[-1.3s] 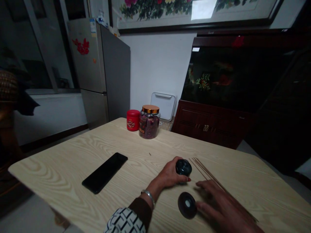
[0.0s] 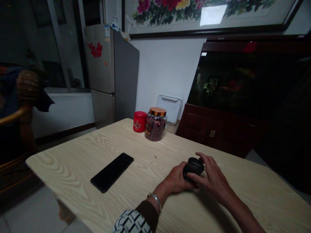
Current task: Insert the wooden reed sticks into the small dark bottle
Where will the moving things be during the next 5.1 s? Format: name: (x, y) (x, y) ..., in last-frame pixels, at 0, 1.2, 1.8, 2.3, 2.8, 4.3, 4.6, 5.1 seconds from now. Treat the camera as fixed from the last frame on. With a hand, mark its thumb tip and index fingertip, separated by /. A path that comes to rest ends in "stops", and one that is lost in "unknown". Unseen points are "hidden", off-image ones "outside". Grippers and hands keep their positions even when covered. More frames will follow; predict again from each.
small dark glass bottle: (191, 175) (192, 174) (191, 175) (192, 175) (194, 178) (195, 181) stops
left hand: (199, 191)/(194, 168) (201, 191)/(193, 169) (199, 190)/(194, 170) (199, 189)/(195, 168) (196, 192)/(194, 169) (185, 168)/(182, 163) (197, 147)/(184, 158) (188, 139)/(186, 165)
right hand: (192, 172)/(197, 154) (219, 164)/(215, 157) (195, 170)/(195, 160) (193, 174)/(199, 159) (190, 177)/(193, 166) (220, 171)/(211, 175) (248, 155)/(238, 173) (285, 160)/(270, 192)

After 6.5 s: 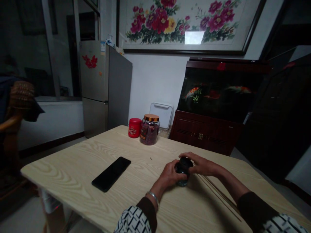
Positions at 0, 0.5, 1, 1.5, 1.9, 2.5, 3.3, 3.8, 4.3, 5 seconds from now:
round dark bottle cap: (186, 162) (186, 162) (186, 162) (185, 161) (186, 161) (199, 191) (175, 200) stops
wooden reed stick: hidden hidden hidden hidden hidden hidden hidden (217, 179) (212, 158) (217, 150)
right hand: (189, 170)/(181, 157) (187, 172)/(178, 155) (185, 172)/(179, 150) (182, 165)/(184, 158) (182, 165)/(184, 159) (196, 193)/(200, 186) (220, 187)/(218, 188) (218, 178)/(216, 181) (211, 165)/(210, 166) (202, 156)/(202, 157)

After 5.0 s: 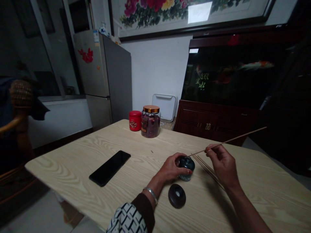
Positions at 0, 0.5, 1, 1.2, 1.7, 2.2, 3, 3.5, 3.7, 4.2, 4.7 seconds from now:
wooden reed stick: (227, 141) (218, 139) (199, 139) stops
wooden reed stick: hidden hidden hidden hidden hidden (222, 152) (205, 140) stops
wooden reed stick: hidden hidden hidden hidden hidden hidden hidden hidden hidden (224, 166) (233, 146)
right hand: (208, 148)/(207, 149) (201, 151)/(200, 152) (210, 153)/(209, 154) (213, 171)/(216, 175) (214, 175)/(215, 178) (221, 153)/(222, 149) (194, 152)/(194, 152) (216, 173)/(216, 175) (216, 173)/(216, 176) (220, 159)/(219, 156) (226, 147)/(230, 147)

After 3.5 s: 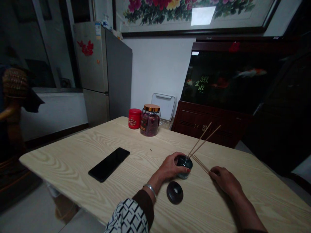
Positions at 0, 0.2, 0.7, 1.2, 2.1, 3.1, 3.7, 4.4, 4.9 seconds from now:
wooden reed stick: hidden hidden (219, 166) (230, 148) hidden hidden hidden hidden hidden
wooden reed stick: hidden hidden hidden hidden hidden (233, 149) (203, 143) hidden hidden
wooden reed stick: hidden hidden hidden hidden hidden hidden hidden (210, 175) (215, 162)
right hand: (212, 172)/(212, 174) (212, 173)/(211, 175) (217, 159)/(215, 157) (224, 148)/(227, 149) (213, 173)/(213, 174) (233, 149)/(235, 147) (197, 149)/(198, 148) (211, 172)/(210, 176) (212, 159)/(212, 158)

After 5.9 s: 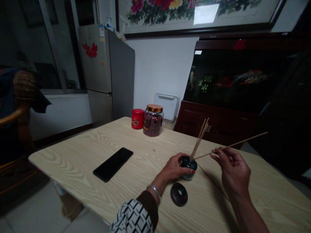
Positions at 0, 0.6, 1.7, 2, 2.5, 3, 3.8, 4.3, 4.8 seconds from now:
small dark glass bottle: (188, 168) (189, 168) (188, 168) (188, 168) (189, 168) (188, 167) (190, 153) stops
wooden reed stick: (230, 146) (205, 139) (205, 139) (205, 139) hidden hidden hidden hidden hidden
wooden reed stick: (216, 185) (215, 182) (230, 147) (235, 141) (199, 137) hidden hidden hidden hidden
left hand: (195, 174)/(190, 157) (194, 174)/(190, 157) (194, 174)/(190, 157) (194, 174)/(189, 157) (194, 174)/(189, 157) (194, 172)/(189, 155) (184, 163)/(184, 164) (185, 174)/(186, 171) (205, 141)/(194, 115)
right hand: (219, 150)/(221, 150) (210, 170)/(211, 173) (223, 152)/(226, 148) (217, 148)/(221, 146) (193, 155)/(193, 154) (188, 171)/(189, 158) (196, 167)/(194, 169) (202, 179)/(196, 173) (286, 150)/(252, 118)

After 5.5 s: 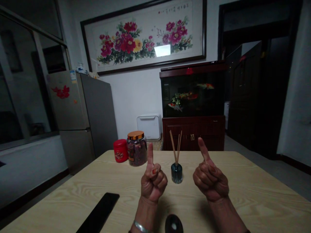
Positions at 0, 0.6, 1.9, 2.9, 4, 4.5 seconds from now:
small dark glass bottle: (177, 173) (177, 173) (175, 186) hidden (174, 183) (174, 184)
round dark bottle cap: (174, 225) (174, 225) (174, 225) (173, 171) stops
left hand: (157, 172)/(151, 149) (172, 183)/(168, 172) (180, 195)/(174, 177) unknown
right hand: (210, 168)/(198, 141) (172, 169)/(174, 161) (188, 212)/(183, 196) (170, 174)/(173, 165) (169, 169)/(166, 159) (170, 170)/(169, 156)

